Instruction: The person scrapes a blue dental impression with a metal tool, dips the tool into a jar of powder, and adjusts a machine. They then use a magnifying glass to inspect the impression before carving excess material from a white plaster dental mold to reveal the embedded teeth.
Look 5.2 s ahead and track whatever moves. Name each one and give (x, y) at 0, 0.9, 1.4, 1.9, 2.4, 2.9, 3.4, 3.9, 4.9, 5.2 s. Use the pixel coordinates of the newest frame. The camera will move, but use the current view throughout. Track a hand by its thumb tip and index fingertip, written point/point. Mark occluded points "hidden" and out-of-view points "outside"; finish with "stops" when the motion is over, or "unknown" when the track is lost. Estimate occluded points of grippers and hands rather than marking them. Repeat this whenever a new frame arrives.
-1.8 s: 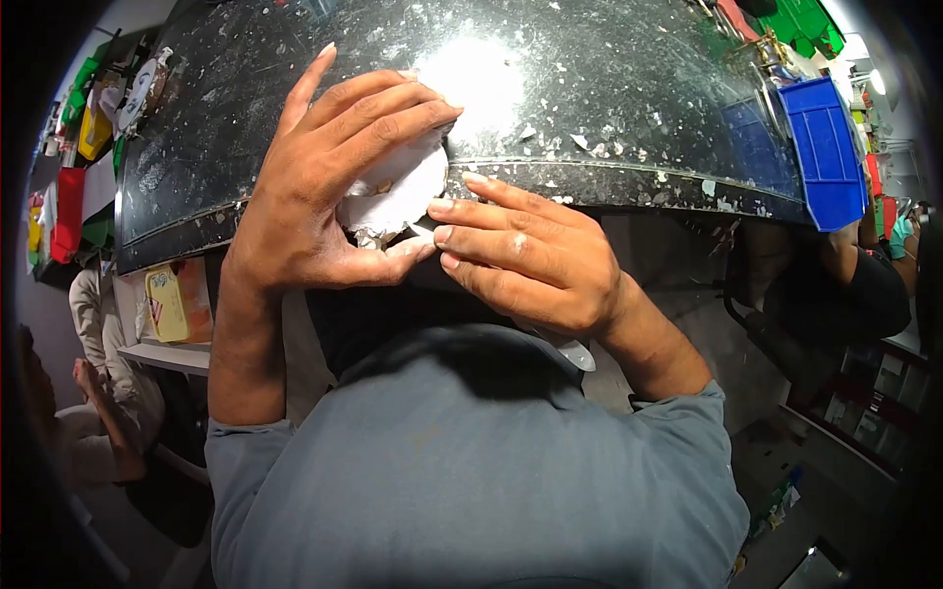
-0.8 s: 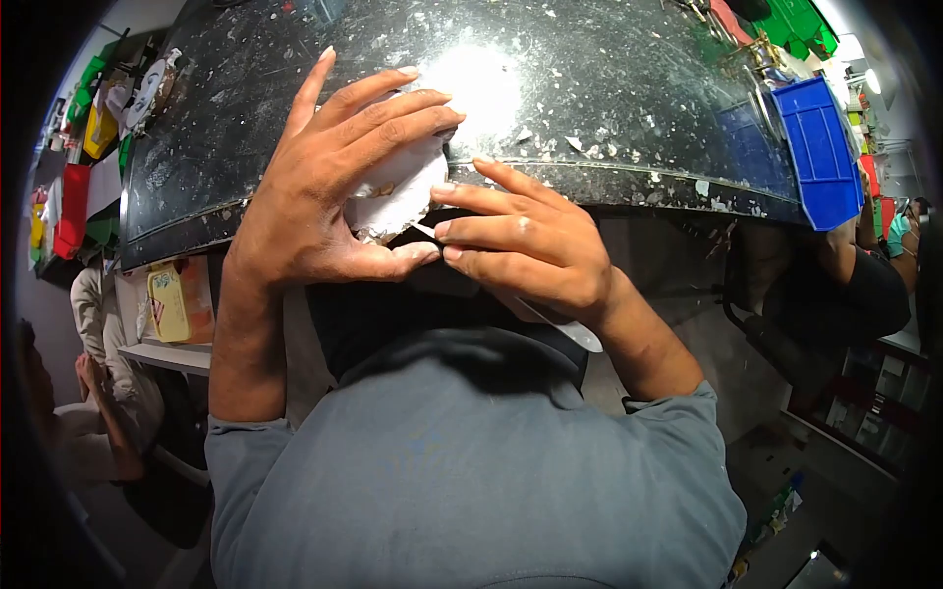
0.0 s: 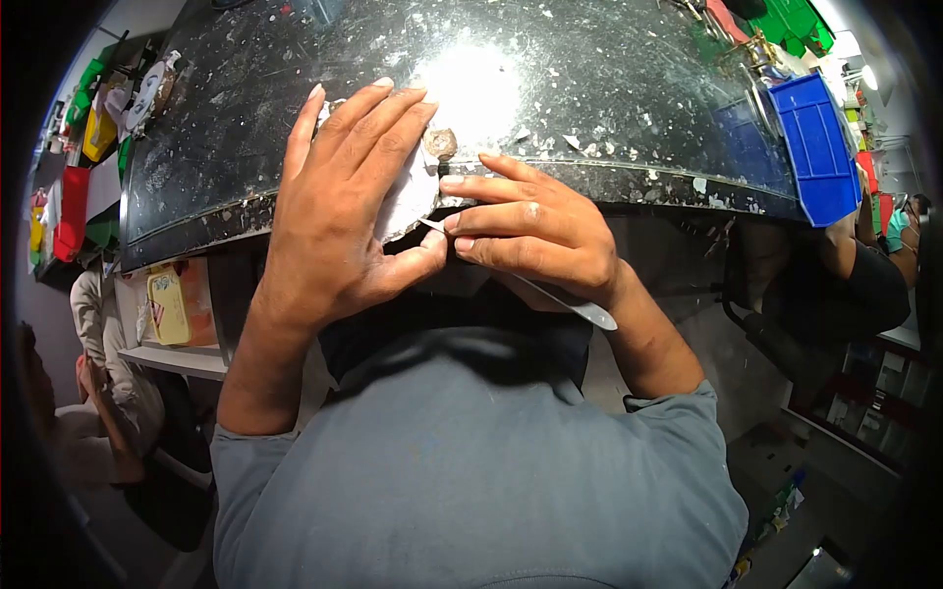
round metal dental flask with white plaster and teeth: (392, 174) (390, 165) (389, 169) (373, 171) (372, 169) (372, 169) (375, 172) (364, 166) (379, 156) (364, 185)
metal carving knife: (523, 278) (533, 254) (528, 263) (490, 308) (467, 298) (457, 305) (459, 297) (444, 302) (622, 201) (546, 233)
left hand: (410, 224)/(433, 101) (419, 203)/(440, 116) (419, 212)/(445, 132) (383, 250)/(368, 86) (359, 252)/(359, 105) (357, 255)/(361, 107) (336, 248)/(361, 110) (343, 244)/(281, 54) (393, 211)/(343, 63) (369, 263)/(355, 76)
right hand: (462, 256)/(462, 245) (475, 228)/(473, 218) (470, 240)/(466, 224) (432, 271)/(434, 267) (399, 268)/(401, 263) (388, 267)/(382, 268) (384, 264)/(384, 263) (373, 265)/(370, 254) (546, 158)/(551, 133) (478, 208)/(478, 180)

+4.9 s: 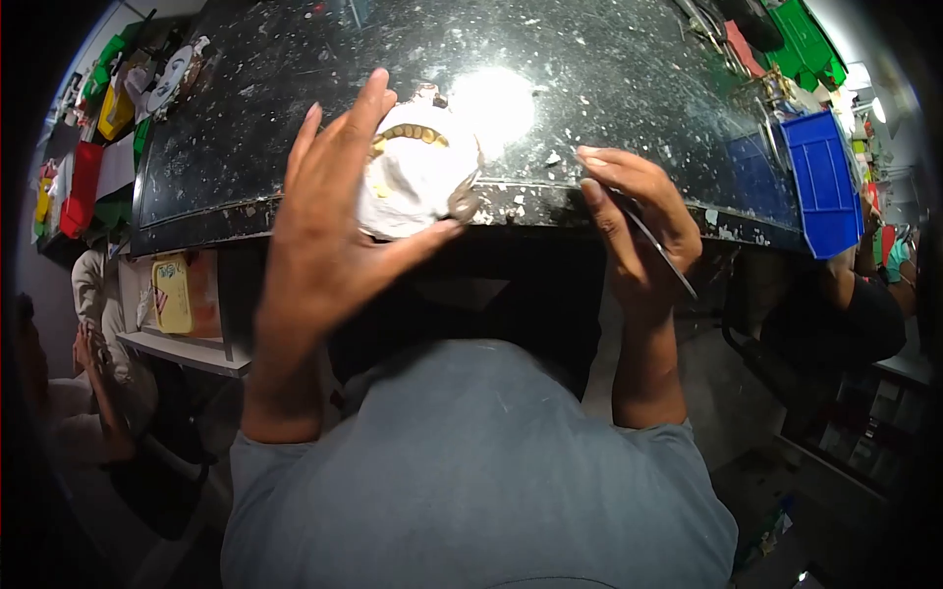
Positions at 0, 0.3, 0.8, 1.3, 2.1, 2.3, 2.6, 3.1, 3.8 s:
round metal dental flask with white plaster and teeth: (417, 169) (402, 196) stops
metal carving knife: (644, 231) (573, 258) (503, 341) (493, 337) (494, 329) (495, 333) (487, 337) (481, 331) (494, 329)
left hand: (424, 224)/(392, 73) (397, 273)/(401, 87) (407, 281)/(416, 107) (401, 279)/(411, 119) (400, 277)/(413, 118) (403, 277)/(416, 117) (401, 277)/(415, 119) (396, 272)/(416, 125) (405, 271)/(419, 126)
right hand: (576, 185)/(584, 162) (509, 228)/(514, 202) (453, 298)/(459, 291) (443, 304)/(452, 302) (441, 293)/(452, 290) (443, 294)/(451, 290) (438, 297)/(439, 291) (439, 292)/(438, 294) (445, 293)/(443, 288)

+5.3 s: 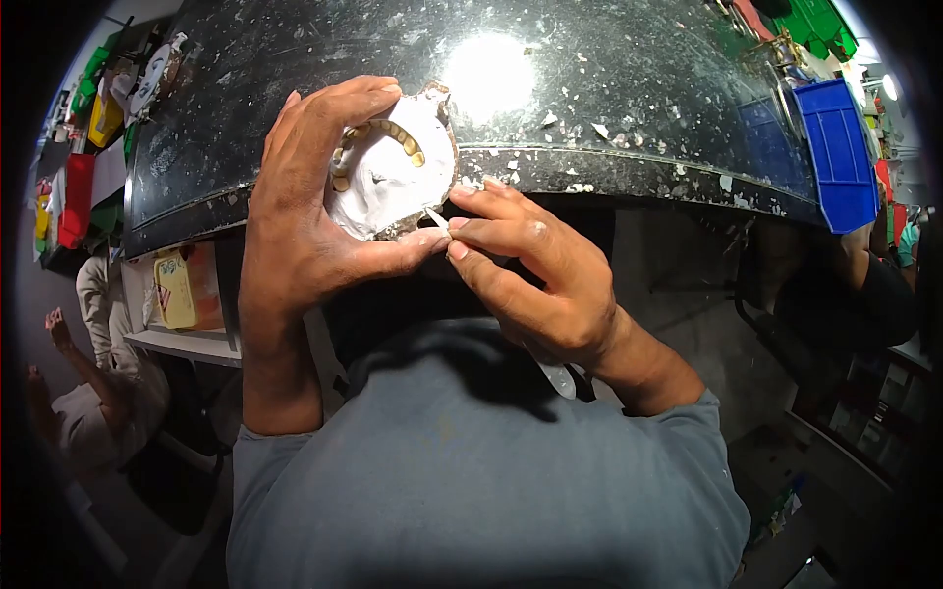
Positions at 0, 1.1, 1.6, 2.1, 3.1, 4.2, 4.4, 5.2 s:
round metal dental flask with white plaster and teeth: (392, 166) (392, 148) (389, 151) (389, 149) (389, 145) (380, 128) (384, 131) (395, 137)
metal carving knife: (507, 306) (540, 247) (523, 254) (510, 252) (500, 243) (599, 246) (562, 272) (503, 291)
left hand: (419, 228)/(399, 92) (428, 177)/(410, 63) (423, 170)/(419, 74) (422, 161)/(416, 70) (412, 157)/(408, 68) (427, 176)/(406, 73) (400, 202)/(436, 96) (378, 233)/(433, 123)
right hand: (460, 265)/(464, 259) (476, 197)/(486, 187) (466, 197)/(472, 183) (458, 187)/(460, 167) (460, 175)/(455, 155) (523, 204)/(541, 191) (491, 228)/(500, 219) (441, 254)/(447, 250)

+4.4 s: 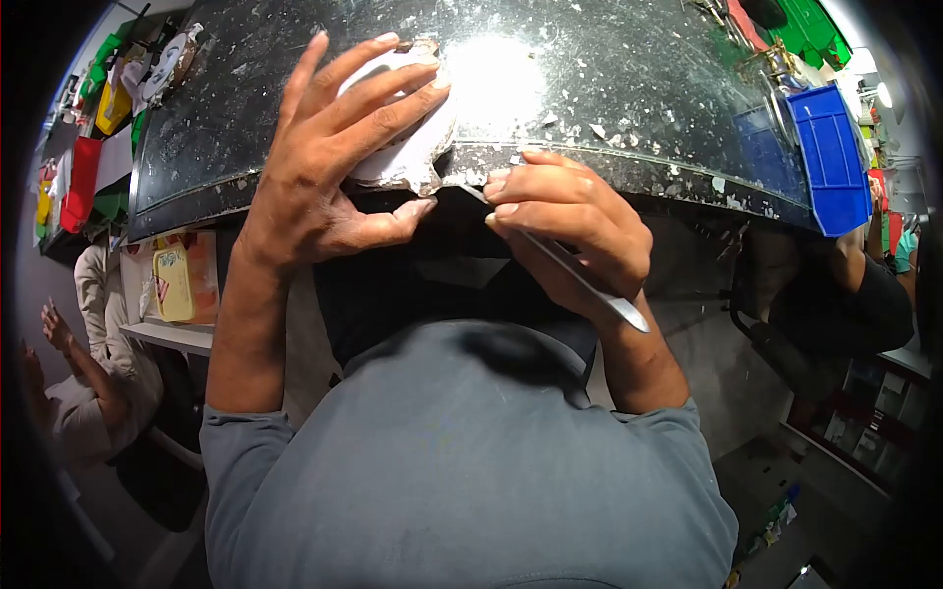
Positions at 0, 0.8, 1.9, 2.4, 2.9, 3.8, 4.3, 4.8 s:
metal carving knife: (560, 258) (503, 277) (522, 251) (506, 256) (503, 259) (504, 260) (492, 269) (501, 269)
left hand: (405, 193)/(445, 92) (383, 220)/(440, 117) (386, 220)/(438, 118) (387, 220)/(438, 119) (389, 218)/(437, 117) (376, 228)/(436, 117) stops
right hand: (492, 216)/(502, 206) (443, 241)/(450, 237) (451, 223)/(454, 216) (442, 226)/(444, 220) (432, 221)/(436, 212) (431, 233)/(428, 222) (438, 242)/(440, 231) (431, 236)/(432, 223)

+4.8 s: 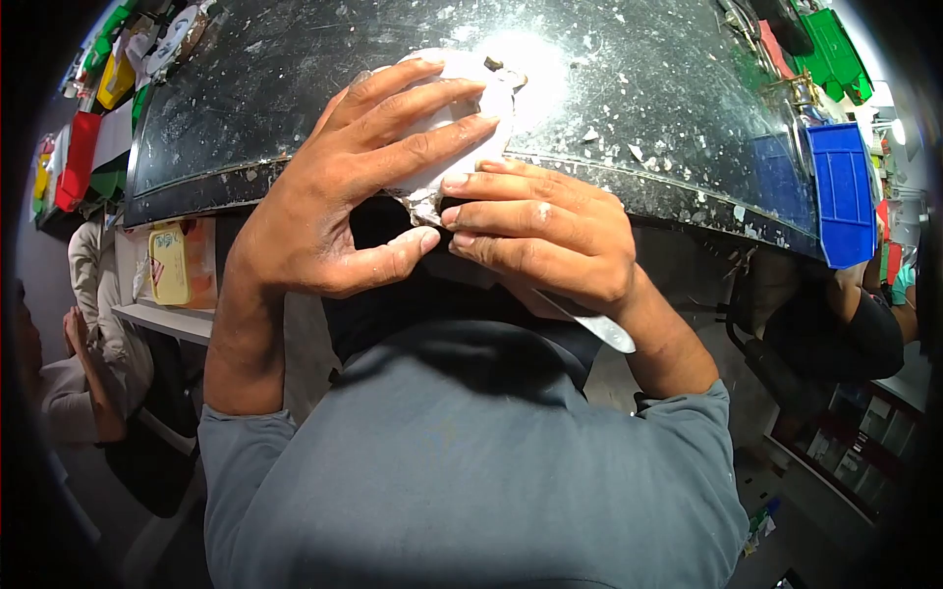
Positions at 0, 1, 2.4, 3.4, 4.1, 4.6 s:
metal carving knife: (538, 293) (512, 303) (541, 279) (540, 284) (536, 279) (519, 254)
left hand: (412, 237)/(480, 120) (414, 227)/(480, 128) (418, 232)/(483, 123) (412, 231)/(467, 110) (405, 229)/(466, 111) (394, 226)/(470, 123)
right hand: (466, 252)/(470, 239) (464, 261)/(477, 253) (468, 239)/(475, 232) (471, 239)/(475, 229) (459, 234)/(466, 219) (442, 231)/(450, 212)

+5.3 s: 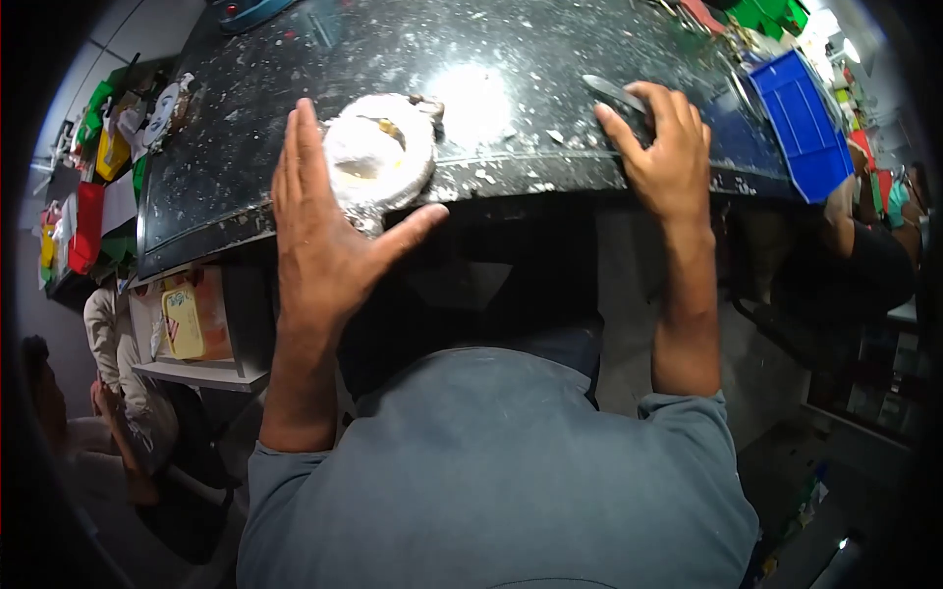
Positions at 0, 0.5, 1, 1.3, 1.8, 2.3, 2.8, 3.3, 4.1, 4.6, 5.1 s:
round metal dental flask with white plaster and teeth: (377, 152) (377, 183) (447, 342) (458, 361) (450, 321) (447, 339) (400, 312) (358, 305) (328, 308) (360, 298) (395, 323)
air blow gun with hose: hidden (718, 222) (718, 222) (718, 222) (718, 222) (718, 222) (718, 222) (718, 222) (718, 222) (715, 222) (714, 276)
left hand: (423, 209)/(313, 94) (433, 215)/(311, 136) (501, 410)/(300, 379) (349, 406)/(229, 319) (422, 425)/(320, 260) (357, 267)/(455, 257) (323, 275)/(392, 234) (285, 299)/(337, 244) (269, 310)/(309, 260) (297, 291)/(344, 248) (305, 309)/(388, 268)
right hand: (606, 104)/(635, 86) (551, 265)/(542, 223) (542, 251)/(469, 229) (568, 262)/(491, 240) (504, 268)/(456, 246) (468, 272)/(424, 275) (557, 247)/(549, 240) (663, 242)/(660, 225) (703, 238)/(699, 226) (701, 224)/(704, 213) (714, 277)/(711, 255)

